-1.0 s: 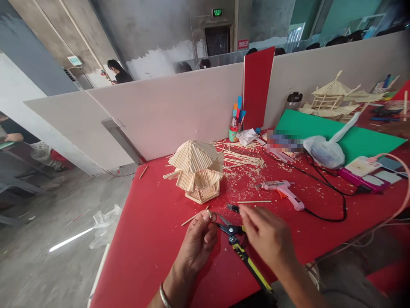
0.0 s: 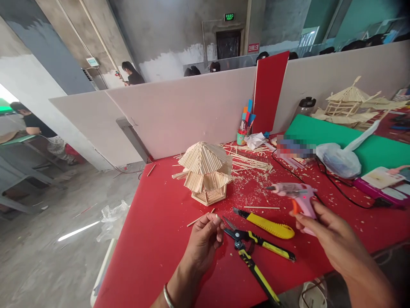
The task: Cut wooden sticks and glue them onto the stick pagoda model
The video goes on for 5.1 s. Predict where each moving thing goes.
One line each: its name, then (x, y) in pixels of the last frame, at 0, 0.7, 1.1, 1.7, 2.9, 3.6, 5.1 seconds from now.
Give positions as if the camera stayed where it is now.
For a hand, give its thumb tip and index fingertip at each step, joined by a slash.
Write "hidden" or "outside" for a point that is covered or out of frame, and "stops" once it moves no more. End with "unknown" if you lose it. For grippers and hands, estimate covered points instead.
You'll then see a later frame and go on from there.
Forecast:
pink hot glue gun: (299, 194) (259, 210) (259, 210) (259, 210) (256, 208) (248, 199) (232, 178)
short wooden stick piece: (216, 217) (220, 218) (222, 219) (222, 219) (221, 218) (213, 211) (206, 190)
left hand: (220, 218)/(217, 225) (223, 220)/(220, 230) (226, 221)/(223, 232) (225, 221)/(222, 232) (224, 220)/(222, 231) (216, 214)/(216, 224) (209, 193)/(210, 202)
right hand: (299, 213)/(295, 206) (259, 222)/(266, 218) (261, 221)/(263, 212) (260, 221)/(264, 214) (260, 218)/(263, 215) (252, 210)/(256, 210) (241, 187)/(241, 186)

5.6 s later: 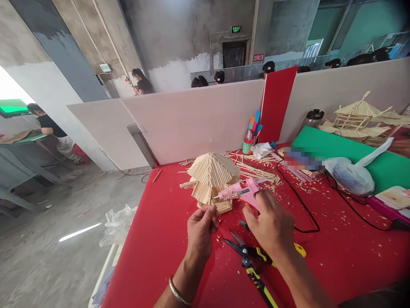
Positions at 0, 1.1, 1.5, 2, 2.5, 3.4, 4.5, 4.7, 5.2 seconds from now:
pink hot glue gun: (243, 191) (241, 191) (238, 192) (236, 192) (239, 193) (238, 193) (236, 191) (235, 190) (239, 193)
short wooden stick piece: (214, 202) (208, 200) stops
left hand: (215, 205)/(216, 215) (210, 201)/(211, 212) (209, 203)/(211, 208) (210, 202)/(210, 209) (209, 202)/(210, 210) (210, 201)/(209, 206) (208, 203)/(208, 207) (207, 204)/(208, 207) (207, 204)/(209, 211)
right hand: (250, 201)/(251, 197) (246, 200)/(247, 196) (242, 202)/(245, 199) (240, 201)/(242, 198) (242, 202)/(244, 196) stops

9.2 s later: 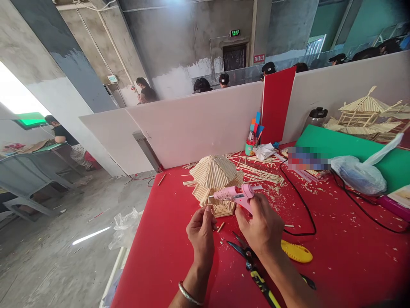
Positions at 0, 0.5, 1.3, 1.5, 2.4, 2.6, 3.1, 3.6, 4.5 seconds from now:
pink hot glue gun: (238, 194) (238, 195) (238, 195) (240, 195) (241, 198) (242, 198) (240, 199) (242, 199) (251, 197)
left hand: (211, 207)/(214, 212) (210, 206)/(212, 212) (210, 206)/(212, 211) (211, 206)/(213, 211) (211, 210)/(213, 207) (209, 211)/(209, 206) (213, 214)/(207, 203) (215, 215)/(209, 203) (223, 221)/(213, 204)
right hand: (242, 202)/(245, 196) (241, 202)/(244, 195) (242, 203)/(245, 197) (243, 204)/(246, 195) (240, 206)/(247, 193) (239, 206)/(247, 195) (237, 206)/(245, 196) (237, 207)/(246, 197) (247, 203)/(255, 196)

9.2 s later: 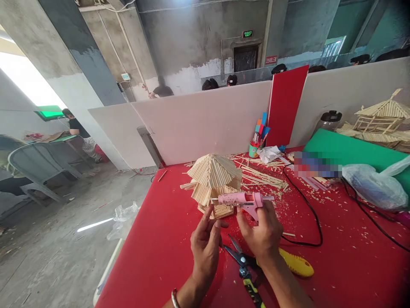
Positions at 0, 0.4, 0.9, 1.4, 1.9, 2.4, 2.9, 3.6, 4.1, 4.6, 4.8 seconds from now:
pink hot glue gun: (246, 201) (246, 201) (246, 201) (248, 200) (247, 201) (247, 201) (247, 201) (247, 201) (256, 205) (253, 203) (250, 203)
right hand: (242, 208)/(250, 199) (242, 208)/(251, 199) (241, 208)/(250, 199) (243, 207)/(251, 200) (242, 207)/(251, 199) (243, 207)/(250, 199) (243, 207)/(251, 199) (243, 206)/(251, 198) (249, 211)/(256, 208) (244, 212)/(251, 204) (245, 213)/(251, 204)

